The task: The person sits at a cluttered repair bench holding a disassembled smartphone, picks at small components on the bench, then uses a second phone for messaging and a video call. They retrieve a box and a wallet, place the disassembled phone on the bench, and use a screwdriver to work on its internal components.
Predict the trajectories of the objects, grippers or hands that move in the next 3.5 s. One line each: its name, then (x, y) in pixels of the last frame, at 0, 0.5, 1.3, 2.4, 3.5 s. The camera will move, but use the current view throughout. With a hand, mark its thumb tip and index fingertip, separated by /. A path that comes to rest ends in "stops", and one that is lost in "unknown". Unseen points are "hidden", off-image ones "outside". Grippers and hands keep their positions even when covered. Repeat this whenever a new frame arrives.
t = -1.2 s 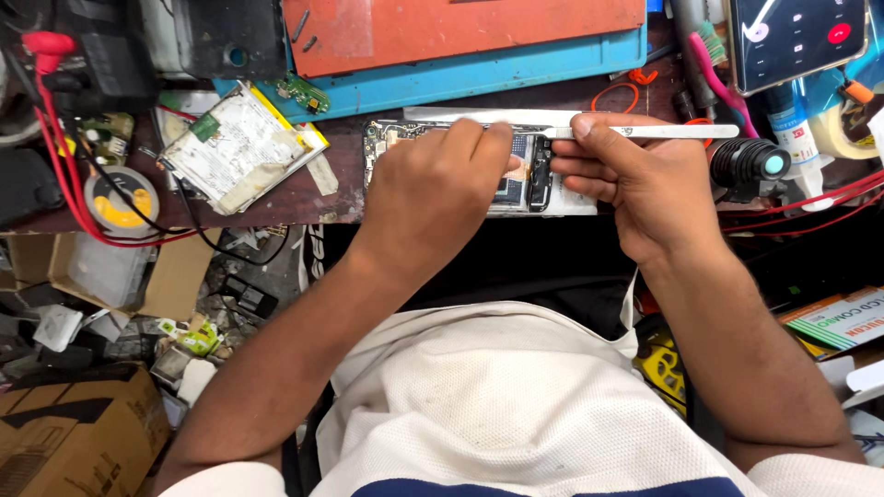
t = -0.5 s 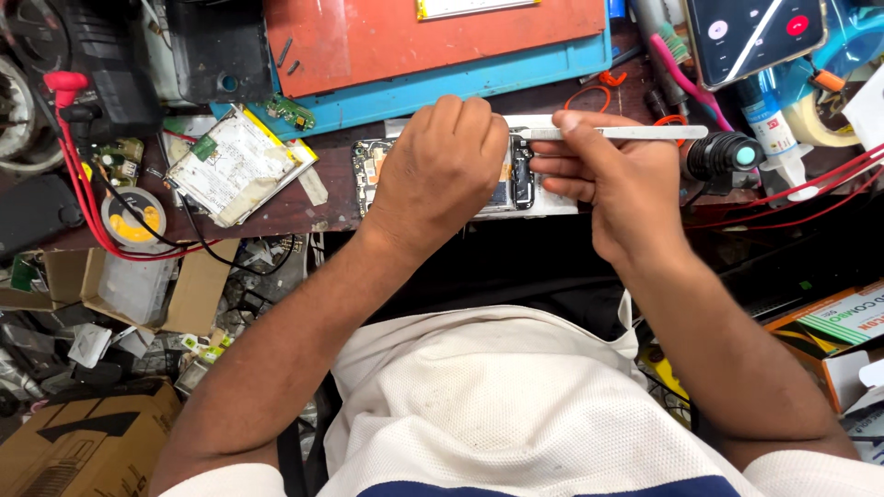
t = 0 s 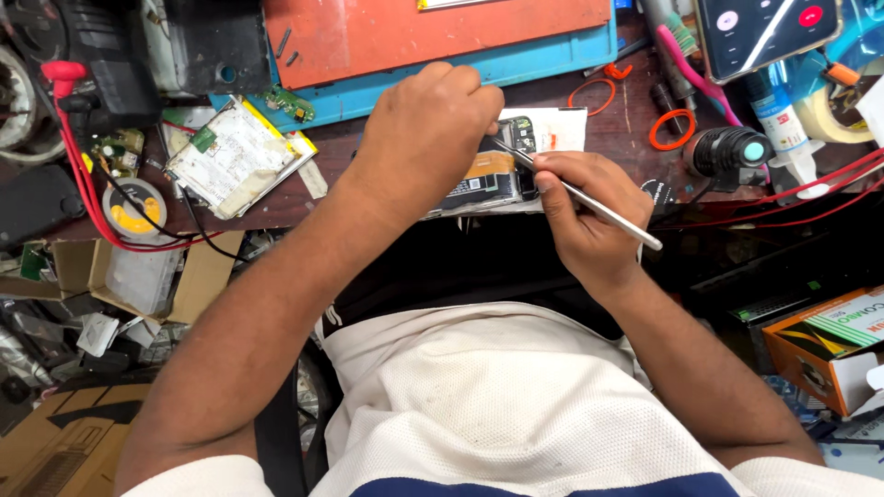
silver metal tweezers: (577, 195) (569, 196) (557, 212) (549, 231) (551, 220)
left hand: (483, 123)/(479, 121) (441, 143)/(439, 145) (481, 158)/(475, 156) (499, 125)/(490, 111) (435, 147)/(432, 146)
right hand: (541, 172)/(544, 165) (530, 169)/(537, 160) (521, 181)/(529, 174) (511, 192)/(516, 183) (521, 188)/(526, 185)

